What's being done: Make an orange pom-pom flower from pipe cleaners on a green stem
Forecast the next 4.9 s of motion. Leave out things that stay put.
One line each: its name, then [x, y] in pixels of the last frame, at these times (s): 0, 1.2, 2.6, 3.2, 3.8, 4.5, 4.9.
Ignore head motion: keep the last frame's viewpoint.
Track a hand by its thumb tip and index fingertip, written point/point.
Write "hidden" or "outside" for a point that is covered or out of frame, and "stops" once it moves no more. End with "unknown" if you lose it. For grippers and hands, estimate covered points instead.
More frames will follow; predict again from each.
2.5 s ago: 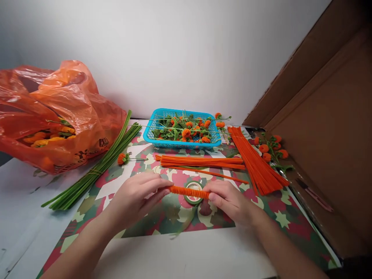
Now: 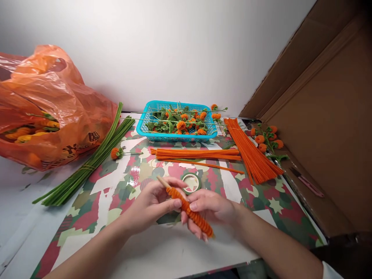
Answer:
coiled orange pipe cleaner: [189, 211] [188, 209] [188, 206] [187, 204] [178, 194] [180, 197] [181, 200]
wooden stick: [181, 201] [183, 199] [184, 197] [183, 197] [176, 192] [176, 193] [182, 202]
left hand: [183, 199]/[186, 190] [186, 196]/[184, 197] [187, 192]/[183, 195] [185, 190]/[182, 194] [160, 167]/[170, 165] [164, 175]/[170, 175] [178, 188]/[181, 191]
right hand: [191, 207]/[184, 222] [185, 206]/[184, 218] [182, 202]/[182, 214] [181, 203]/[183, 214] [195, 204]/[193, 227] [198, 207]/[196, 231] [188, 204]/[188, 223]

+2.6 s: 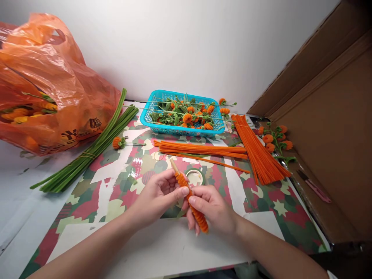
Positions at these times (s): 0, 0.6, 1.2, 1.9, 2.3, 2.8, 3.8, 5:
coiled orange pipe cleaner: [192, 202] [191, 200] [182, 190] [184, 193] [185, 196] [185, 189] [189, 195] [186, 197]
wooden stick: [188, 193] [187, 193] [180, 187] [181, 188] [186, 198] [185, 190] [184, 192] [186, 196]
left hand: [192, 188]/[187, 191] [190, 186]/[186, 190] [165, 160]/[175, 158] [168, 169]/[175, 169] [182, 183]/[185, 187] [186, 184]/[182, 188] [180, 180]/[177, 184] [189, 188]/[186, 196]
right hand: [187, 198]/[184, 210] [185, 199]/[185, 210] [200, 201]/[196, 225] [203, 205]/[200, 229] [193, 201]/[191, 220] [184, 194]/[189, 209] [198, 183]/[184, 216] [179, 215]/[187, 210]

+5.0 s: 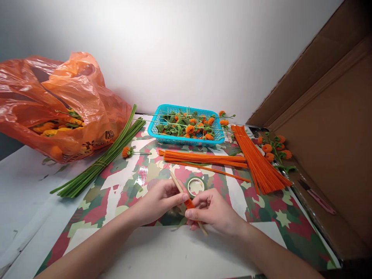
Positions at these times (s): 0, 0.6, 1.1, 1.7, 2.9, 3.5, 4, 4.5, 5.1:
coiled orange pipe cleaner: [189, 204] [188, 196] [186, 195] [183, 193] [184, 190] [184, 192] [183, 192] stops
wooden stick: [188, 203] [192, 201] [188, 200] [182, 192] [183, 189] [182, 190] [182, 191] stops
left hand: [191, 195]/[189, 203] [188, 197]/[194, 189] [192, 194]/[187, 196] [175, 172]/[176, 170] [176, 176]/[176, 169] [174, 177]/[172, 173] [173, 177]/[170, 175] stops
right hand: [183, 220]/[189, 217] [195, 204]/[187, 213] [185, 210]/[189, 212] [194, 195]/[182, 215] [197, 202]/[198, 217] [197, 203]/[198, 218] [196, 203]/[198, 220] [194, 203]/[196, 221] [191, 205]/[193, 222]

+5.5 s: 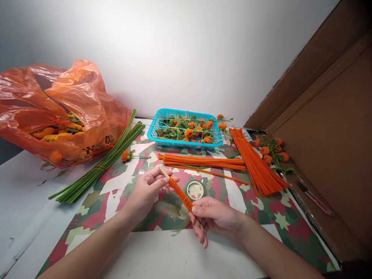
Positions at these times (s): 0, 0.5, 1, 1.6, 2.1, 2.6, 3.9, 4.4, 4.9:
coiled orange pipe cleaner: [181, 195] [184, 196] [187, 201] [186, 195] [173, 186] [165, 190] [151, 173] [155, 173] [157, 170]
wooden stick: [181, 195] [185, 197] [191, 203] [193, 196] [178, 186] [171, 192] [185, 179] [182, 183] [182, 183]
green pipe cleaner stem: [198, 168] [198, 168] [198, 168] [198, 168] [198, 168] [198, 168] [198, 168] [189, 167] [218, 127]
left hand: [173, 177]/[171, 176] [177, 177]/[177, 181] [189, 192]/[186, 196] [183, 183]/[178, 190] [190, 206]/[189, 186] [185, 200]/[179, 198] [173, 181]/[162, 189] [163, 161]/[162, 166] [157, 161]/[163, 164]
right hand: [192, 207]/[194, 223] [193, 205]/[191, 221] [191, 202]/[189, 217] [194, 198]/[189, 215] [192, 196]/[193, 216] [192, 201]/[198, 216] [201, 171]/[199, 173] [190, 162]/[192, 164] [211, 128]/[206, 130]

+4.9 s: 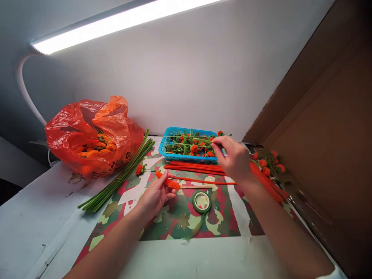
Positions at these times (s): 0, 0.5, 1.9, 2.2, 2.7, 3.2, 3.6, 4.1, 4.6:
green pipe cleaner stem: [220, 145] [212, 194] [210, 206] [207, 207] [206, 207] [202, 202] [200, 203] stops
left hand: [167, 174]/[173, 176] [175, 177]/[175, 179] [178, 176]/[177, 177] [180, 180]/[180, 181] [178, 179]/[180, 180] [173, 175]/[175, 175] [176, 178]/[178, 179] [176, 177]/[177, 178] [178, 180]/[180, 181]
right hand: [214, 144]/[210, 146] [198, 190]/[194, 193] [195, 199]/[197, 212] [195, 201]/[196, 214] [193, 202]/[196, 213] [194, 200]/[195, 210] [194, 200]/[195, 214] stops

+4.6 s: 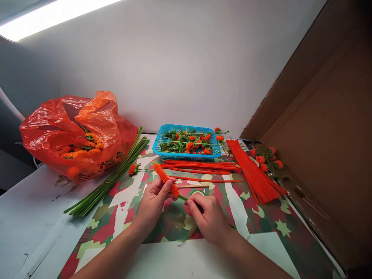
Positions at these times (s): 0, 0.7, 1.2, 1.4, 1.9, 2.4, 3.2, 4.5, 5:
coiled orange pipe cleaner: [166, 181] [168, 181] [161, 191] [158, 193] [164, 197] [159, 195] [169, 194] [182, 201] [180, 200]
green pipe cleaner stem: [194, 205] [189, 208] [186, 214] [175, 229] [177, 229] [176, 226] [191, 193] [201, 199] [200, 201]
left hand: [172, 180]/[175, 181] [184, 189]/[180, 188] [153, 171]/[158, 177] [150, 172]/[153, 182] [157, 176]/[160, 190] [152, 175]/[154, 188] [172, 181]/[170, 177] [187, 200]/[193, 195] [186, 196]/[190, 189]
right hand: [189, 201]/[189, 215] [187, 206]/[191, 220] [182, 212]/[187, 225] [171, 226]/[173, 240] [166, 220]/[170, 236] [172, 212]/[171, 229] [205, 183]/[195, 185] [218, 175]/[216, 161] [203, 184]/[196, 183]

